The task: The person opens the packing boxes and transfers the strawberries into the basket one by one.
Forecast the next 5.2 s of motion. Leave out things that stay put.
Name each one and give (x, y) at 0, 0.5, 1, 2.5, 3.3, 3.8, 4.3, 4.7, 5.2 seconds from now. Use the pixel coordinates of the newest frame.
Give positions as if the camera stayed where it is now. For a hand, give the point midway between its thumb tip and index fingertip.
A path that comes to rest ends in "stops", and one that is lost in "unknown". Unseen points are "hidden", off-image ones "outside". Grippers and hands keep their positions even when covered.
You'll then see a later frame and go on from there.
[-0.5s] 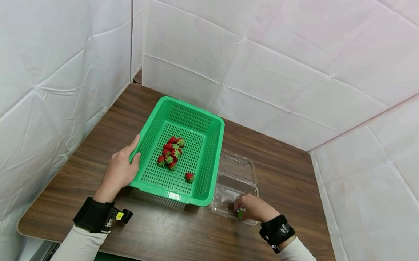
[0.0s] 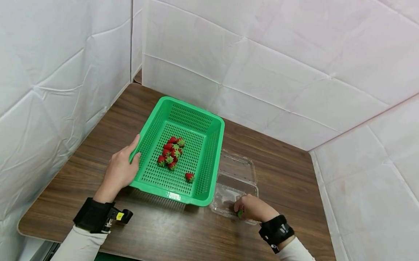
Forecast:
red strawberry: (240, 213) (239, 207) (240, 196) (227, 174) (210, 166) (199, 162) (193, 160) (192, 159) (186, 161)
clear plastic clamshell box: (234, 187) (234, 183) (234, 179) stops
right hand: (239, 213) (238, 207) (236, 195) (226, 173) (211, 166) (200, 163) (194, 161) (192, 160) (190, 162)

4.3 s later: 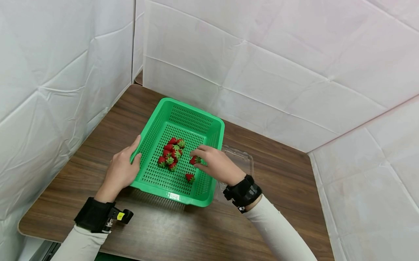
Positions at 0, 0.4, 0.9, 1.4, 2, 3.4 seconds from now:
red strawberry: (194, 161) (192, 159) (187, 162) hidden hidden (183, 168)
right hand: (194, 162) (192, 160) (190, 163) (188, 164) (188, 164) (209, 159)

